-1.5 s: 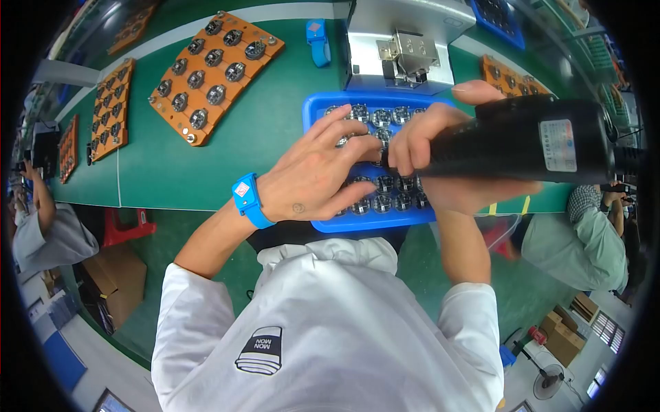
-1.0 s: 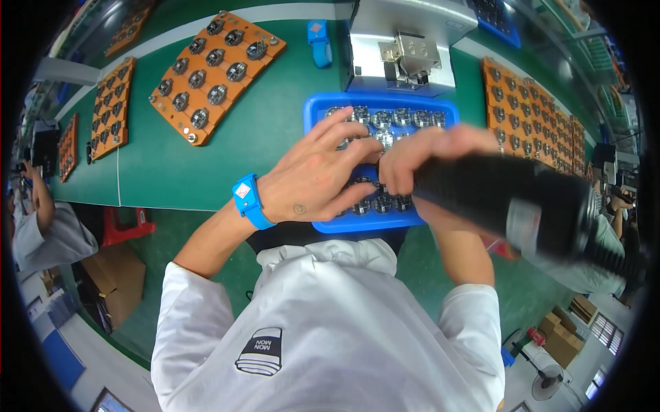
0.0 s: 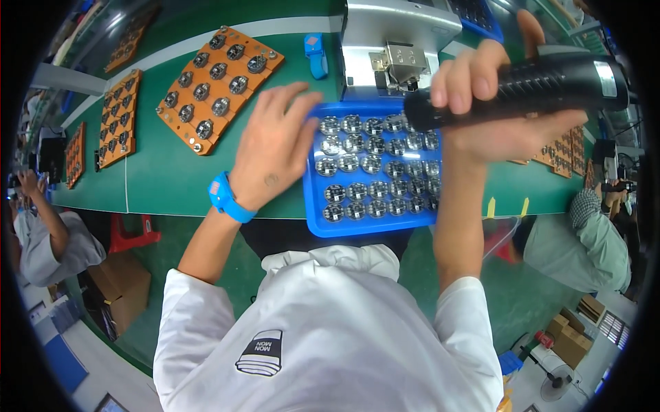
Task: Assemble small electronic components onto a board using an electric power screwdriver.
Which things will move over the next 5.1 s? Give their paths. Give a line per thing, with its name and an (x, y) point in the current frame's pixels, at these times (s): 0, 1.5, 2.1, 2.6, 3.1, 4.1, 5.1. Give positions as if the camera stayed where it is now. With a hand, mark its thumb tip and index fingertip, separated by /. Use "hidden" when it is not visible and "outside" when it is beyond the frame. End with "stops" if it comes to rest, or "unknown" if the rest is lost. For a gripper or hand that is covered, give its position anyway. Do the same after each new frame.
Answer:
black electric screwdriver: (521, 90) (521, 57) (505, 124) (497, 134) (518, 113) (522, 112) (500, 148)
left hand: (315, 123)/(322, 101) (367, 209)/(364, 180) (371, 217)/(363, 183) (373, 217)/(363, 184) (374, 214)/(366, 180) (369, 208)/(378, 167) (365, 193)/(377, 160)
right hand: (587, 141)/(522, 2) (541, 104)/(530, 5) (548, 169)/(441, 64) (521, 183)/(425, 90) (555, 152)/(459, 28) (574, 199)/(535, 38) (548, 204)/(473, 78)

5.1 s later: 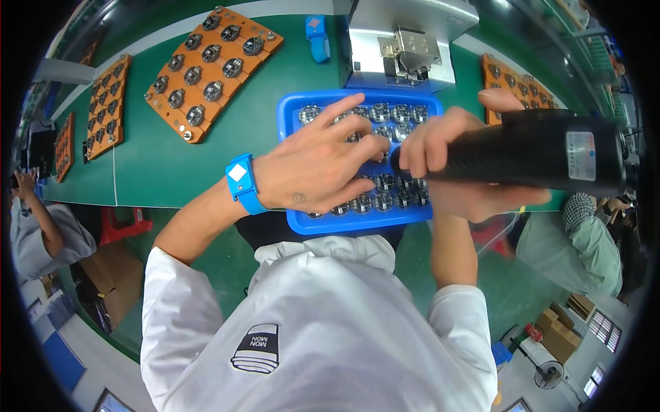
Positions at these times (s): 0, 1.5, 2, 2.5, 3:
black electric screwdriver: (516, 151) (547, 59) (552, 100) (533, 143) (526, 164)
left hand: (366, 186)/(380, 151) (370, 185)/(375, 167) (375, 192)/(378, 171) (390, 210)/(390, 178) (391, 208)/(389, 177)
right hand: (557, 212)/(494, 76) (592, 156)/outside (590, 174)/(501, 15) (562, 206)/(499, 80) (539, 212)/(478, 106)

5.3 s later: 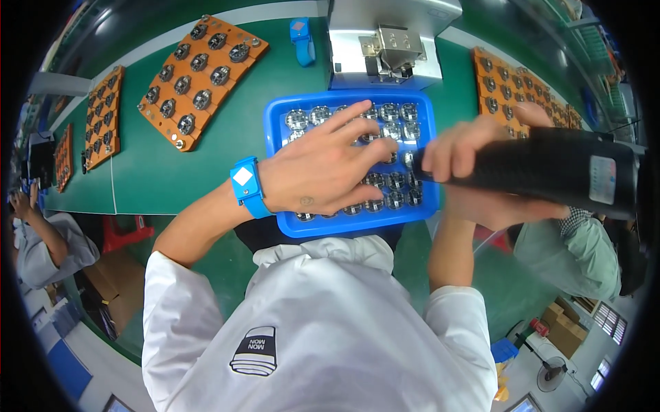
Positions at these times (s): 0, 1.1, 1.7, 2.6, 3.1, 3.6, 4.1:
black electric screwdriver: (531, 168) (520, 186) (522, 173) (529, 108) (546, 60) (539, 67) (535, 50)
blue plastic tray of round metal components: (352, 162) (352, 162) (352, 162) (336, 158) (327, 165) stops
left hand: (374, 198)/(392, 152) (378, 198)/(397, 143) (370, 176)/(405, 141) (261, 131)/(250, 113) (271, 129)/(268, 110) (375, 210)/(374, 177) (370, 211)/(373, 169)
right hand: (569, 229)/(529, 83) (501, 198)/(499, 92) (557, 192)/(537, 117) (589, 138)/(540, 40) unknown

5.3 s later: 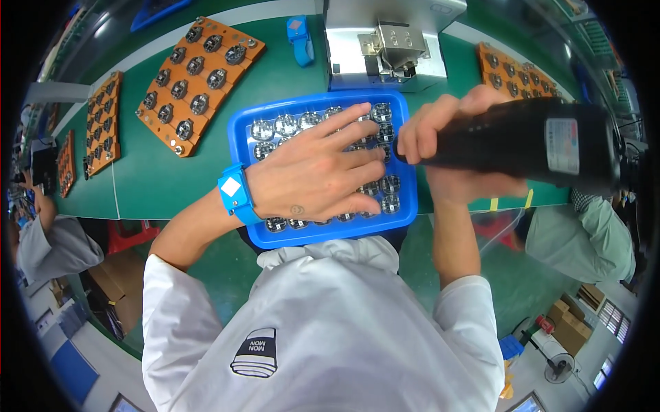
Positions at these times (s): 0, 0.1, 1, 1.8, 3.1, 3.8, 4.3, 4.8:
black electric screwdriver: (516, 139) (508, 171) (523, 27) (513, 143) (483, 194) (544, 71) (546, 69) (539, 57)
left hand: (374, 216)/(369, 172) (373, 215)/(368, 171) (372, 211)/(368, 169) (368, 197)/(381, 144) (364, 195)/(381, 137) (369, 205)/(378, 168) (373, 233)/(385, 188) (374, 233)/(385, 184)
right hand: (532, 196)/(453, 93) (535, 192)/(444, 77) (597, 51)/outside (554, 211)/(483, 71) (430, 202)/(383, 84) unknown

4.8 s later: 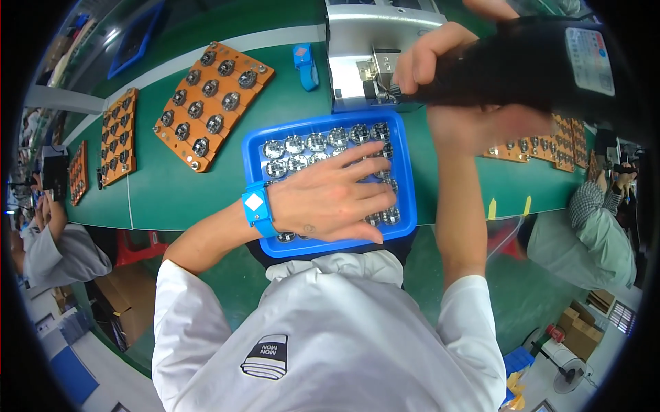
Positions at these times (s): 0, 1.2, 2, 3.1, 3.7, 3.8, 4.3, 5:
black electric screwdriver: (516, 70) (501, 158) (526, 81) (511, 200) (499, 204) (497, 203) (495, 210) (538, 117)
left hand: (378, 243)/(387, 198) (379, 243)/(382, 202) (378, 241)/(383, 200) (376, 238)/(392, 185) (375, 238)/(389, 183) (376, 238)/(390, 182) (377, 238)/(390, 183) (361, 240)/(370, 207)
right hand: (572, 114)/outside (531, 209)/(448, 102) (597, 167)/(523, 3) (548, 265)/(503, 126) (530, 261)/(482, 139) (527, 257)/(479, 140) (527, 262)/(495, 132) (608, 226)/(575, 39)

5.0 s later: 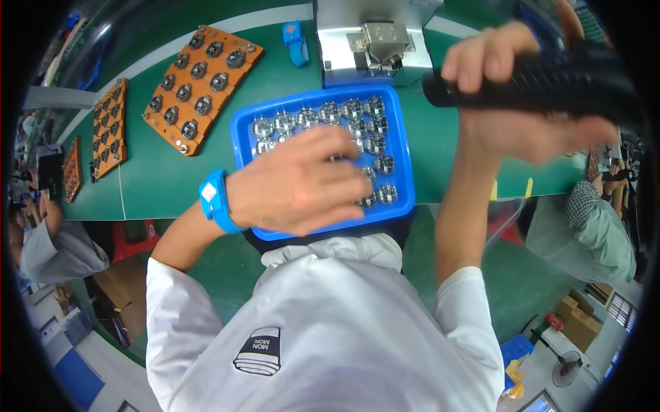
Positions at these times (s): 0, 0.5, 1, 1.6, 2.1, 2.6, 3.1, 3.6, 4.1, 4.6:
black electric screwdriver: (536, 82) (518, 33) (495, 14) (491, 16) (489, 125) (481, 128) (516, 106) (499, 18) (515, 175) (485, 164)
left hand: (354, 221)/(362, 186) (350, 228)/(356, 179) (352, 228)/(357, 178) (352, 228)/(356, 180) (353, 231)/(348, 185) (352, 229)/(347, 185) (354, 226)/(347, 182) (354, 226)/(349, 183) (354, 221)/(362, 164) (354, 221)/(361, 164)
right hand: (617, 200)/(569, 3) (594, 121)/outside (524, 107)/(529, 1) (552, 103)/outside (539, 189)/(447, 49) (522, 178)/(417, 78) (577, 176)/outside (536, 64)/outside (574, 242)/(515, 71) (537, 219)/(456, 76)

